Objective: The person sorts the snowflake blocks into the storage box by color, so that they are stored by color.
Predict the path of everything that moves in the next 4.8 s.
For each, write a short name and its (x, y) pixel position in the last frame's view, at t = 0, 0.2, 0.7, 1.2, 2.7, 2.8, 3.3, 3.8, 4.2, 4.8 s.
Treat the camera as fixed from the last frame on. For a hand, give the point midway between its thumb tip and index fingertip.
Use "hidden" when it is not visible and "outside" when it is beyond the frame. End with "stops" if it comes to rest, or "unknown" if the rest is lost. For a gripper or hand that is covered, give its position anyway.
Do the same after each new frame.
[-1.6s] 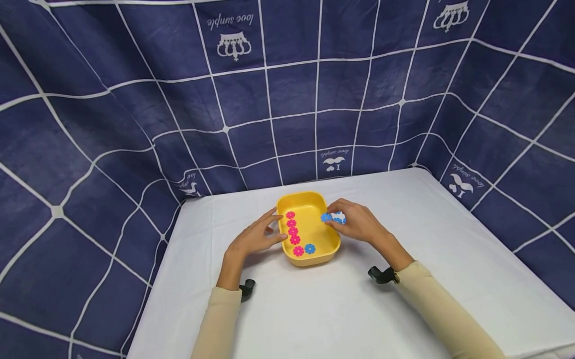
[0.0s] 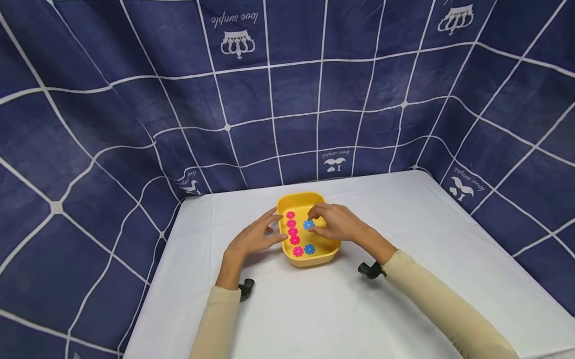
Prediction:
blue snowflake block: (309, 225) (306, 224) (305, 225) (307, 233) (306, 239) stops
right hand: (307, 227) (304, 227) (303, 229) (305, 237) (303, 242) (304, 242) (304, 242) (304, 238) (303, 234) (298, 221)

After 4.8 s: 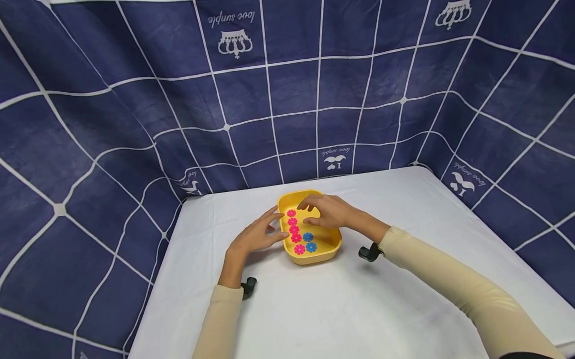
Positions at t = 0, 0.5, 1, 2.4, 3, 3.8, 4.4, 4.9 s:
right hand: (298, 219) (306, 216) (321, 210) (348, 205) (347, 212) (348, 220) stops

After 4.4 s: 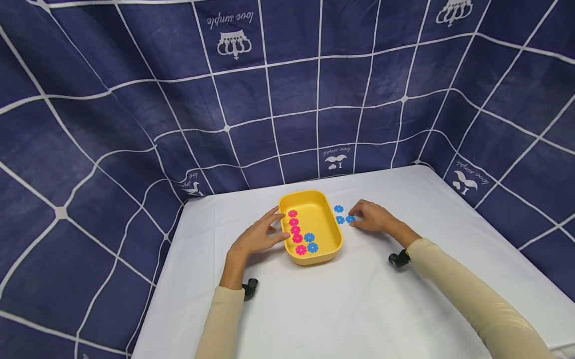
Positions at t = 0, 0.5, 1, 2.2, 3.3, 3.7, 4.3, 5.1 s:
blue snowflake block: (350, 219) (350, 220) (351, 220) (354, 213) (357, 199) (355, 196) (345, 200) (321, 208)
right hand: (349, 222) (349, 223) (350, 223) (354, 216) (356, 201) (354, 199) (343, 203) (318, 209)

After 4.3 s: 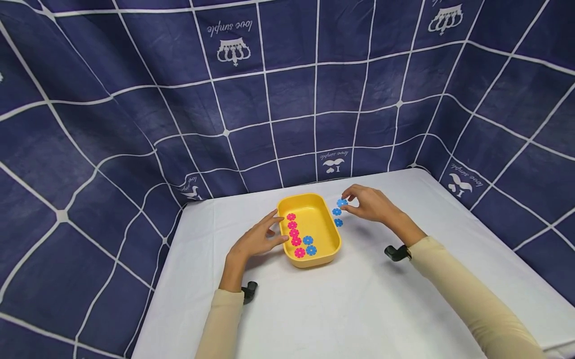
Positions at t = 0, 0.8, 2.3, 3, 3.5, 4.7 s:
blue snowflake block: (342, 202) (319, 210) (308, 220) (305, 224) (303, 229) (303, 230)
right hand: (340, 206) (316, 211) (306, 223) (303, 228) (301, 232) (300, 233)

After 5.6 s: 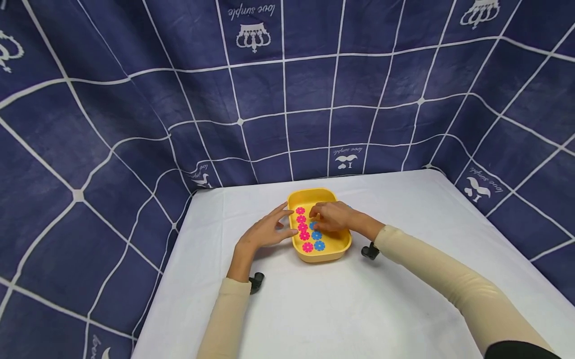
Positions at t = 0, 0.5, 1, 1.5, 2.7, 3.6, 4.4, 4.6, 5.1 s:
right hand: (309, 225) (308, 215) (304, 204) (307, 204) (341, 197) (356, 196) (351, 211) (350, 213) (348, 220)

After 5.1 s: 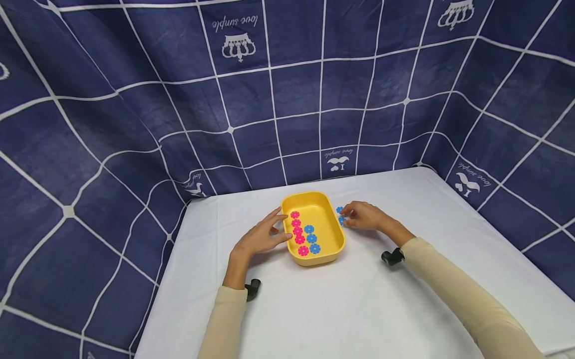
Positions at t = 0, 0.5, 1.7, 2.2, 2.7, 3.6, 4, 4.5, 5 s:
blue snowflake block: (342, 220) (342, 221) (342, 221) (343, 217) (346, 209) (349, 197) (349, 197) (339, 201) (327, 204)
right hand: (341, 221) (341, 224) (341, 224) (343, 221) (346, 213) (348, 200) (348, 201) (338, 205) (325, 206)

